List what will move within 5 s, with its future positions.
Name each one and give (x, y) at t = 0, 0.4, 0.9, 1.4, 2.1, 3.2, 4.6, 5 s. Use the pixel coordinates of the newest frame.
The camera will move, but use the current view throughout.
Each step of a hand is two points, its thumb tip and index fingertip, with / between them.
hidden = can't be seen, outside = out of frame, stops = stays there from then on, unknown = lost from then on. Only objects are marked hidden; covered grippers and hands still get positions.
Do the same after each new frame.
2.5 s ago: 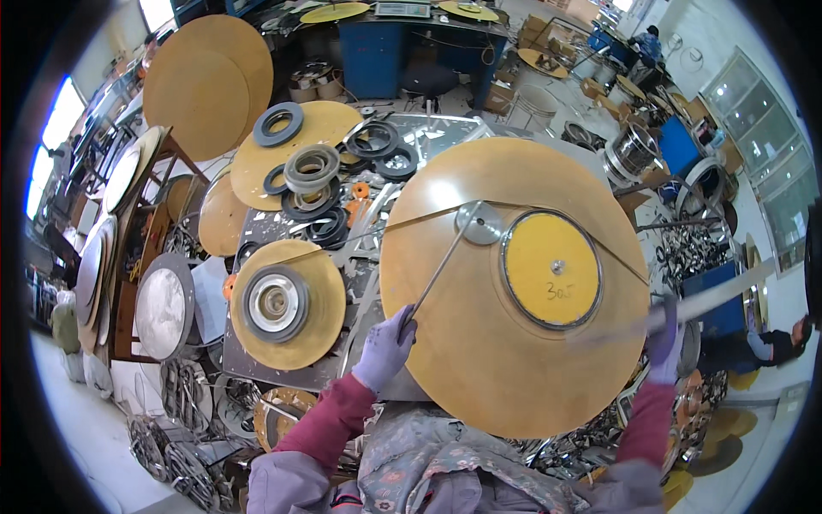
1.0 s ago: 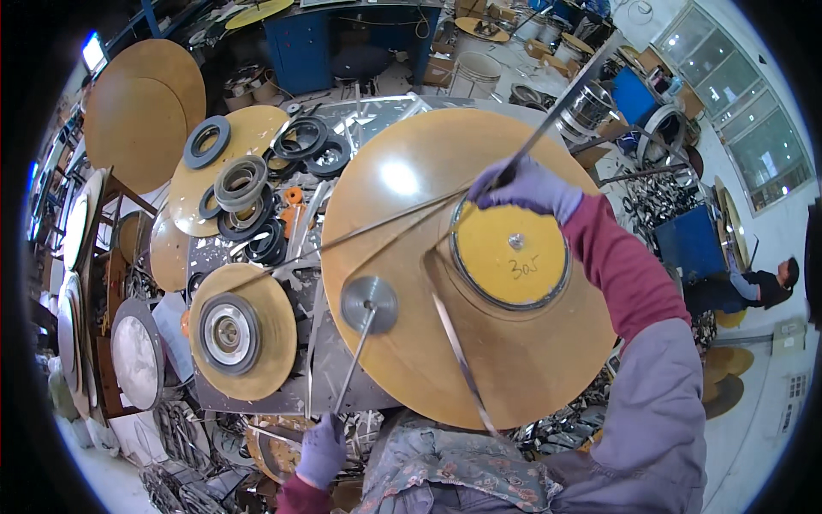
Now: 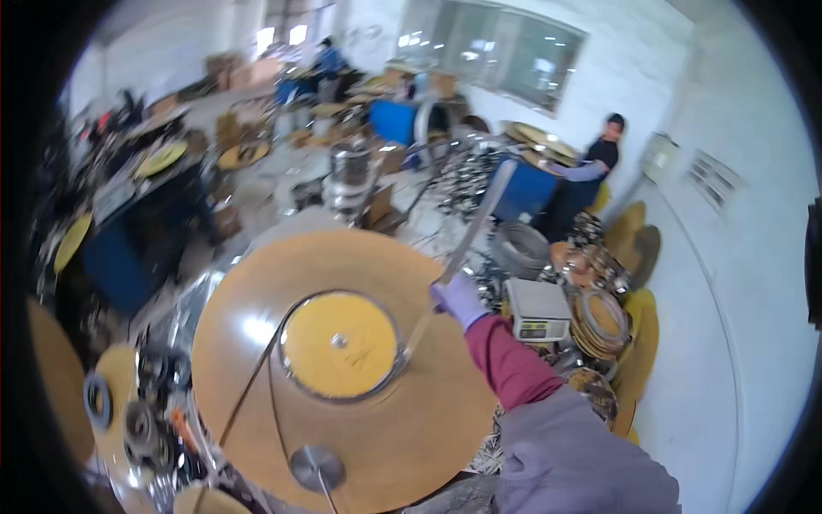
flat metal bar: (465, 244) (420, 366) (394, 321) (321, 353) (320, 343) stops
metal guide wheel on a rod handle: (324, 486) (286, 465) (259, 444) (287, 444) (295, 451) (290, 449) (314, 452) (320, 455)
left hand: outside outside outside (317, 513)/outside (320, 509)/outside (314, 510)/(316, 512) (332, 512)/outside (340, 509)/(339, 513)
right hand: (441, 283)/(448, 288) (431, 450)/(415, 445) (424, 368)/(426, 350) (359, 386)/(361, 370) (353, 379)/(355, 363) (353, 374)/(355, 364) (362, 373)/(366, 358) (367, 372)/(368, 356)

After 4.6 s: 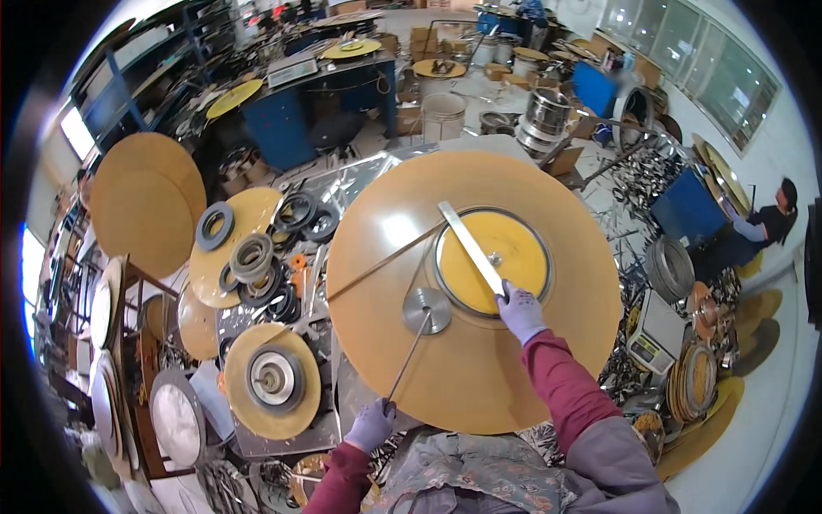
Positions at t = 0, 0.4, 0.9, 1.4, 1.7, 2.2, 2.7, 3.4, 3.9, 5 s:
flat metal bar: (473, 249) (475, 250) (476, 249) (477, 249) (475, 248) (478, 245) (474, 249) (476, 252) (473, 255) (345, 402)
metal guide wheel on a rod handle: (414, 347) (417, 351) (422, 352) (409, 345) (415, 348) (426, 352) (427, 355) (434, 357) (428, 355) (433, 349)
left hand: (393, 407)/(388, 409) (402, 408)/(397, 411) (404, 411)/(400, 412) (395, 405)/(392, 405) (401, 406)/(397, 406) (412, 408)/(408, 410) (409, 412)/(408, 412) (412, 414)/(410, 415) (412, 413)/(409, 413) (418, 417)/(416, 412)
right hand: (499, 296)/(507, 285) (503, 297)/(510, 283) (506, 296)/(512, 283) (506, 297)/(514, 282) (509, 294)/(515, 282) (511, 293)/(517, 278) (506, 296)/(514, 281) (509, 300)/(516, 283) (507, 302)/(514, 287) (420, 412)/(401, 392)

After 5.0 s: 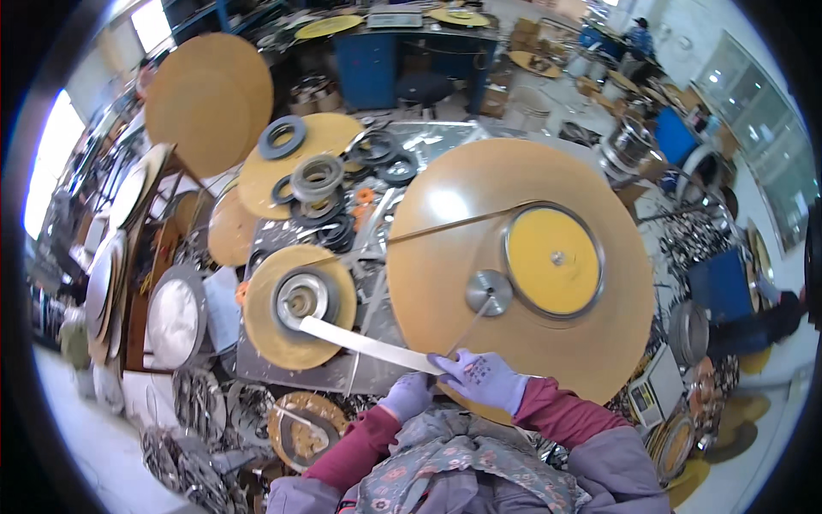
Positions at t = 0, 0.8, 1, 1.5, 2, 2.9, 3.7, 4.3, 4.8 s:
flat metal bar: (375, 348) (555, 236) (542, 232) (557, 236) (551, 235) (547, 238) stops
metal guide wheel on a rod handle: (471, 324) (462, 317) (457, 309) (461, 319) stops
left hand: (435, 385)/(432, 380) (424, 368)/(418, 369) (420, 363)/(414, 366) (425, 369)/(418, 371) (427, 369)/(421, 370) (427, 365)/(421, 367) (427, 372)/(419, 374) stops
right hand: (448, 380)/(435, 355) (567, 289)/(572, 278) (560, 286)/(565, 276) (572, 290)/(575, 278) (569, 290)/(572, 276) (568, 289)/(569, 278) (562, 291)/(565, 279) (561, 294)/(571, 286) (561, 295)/(571, 286)

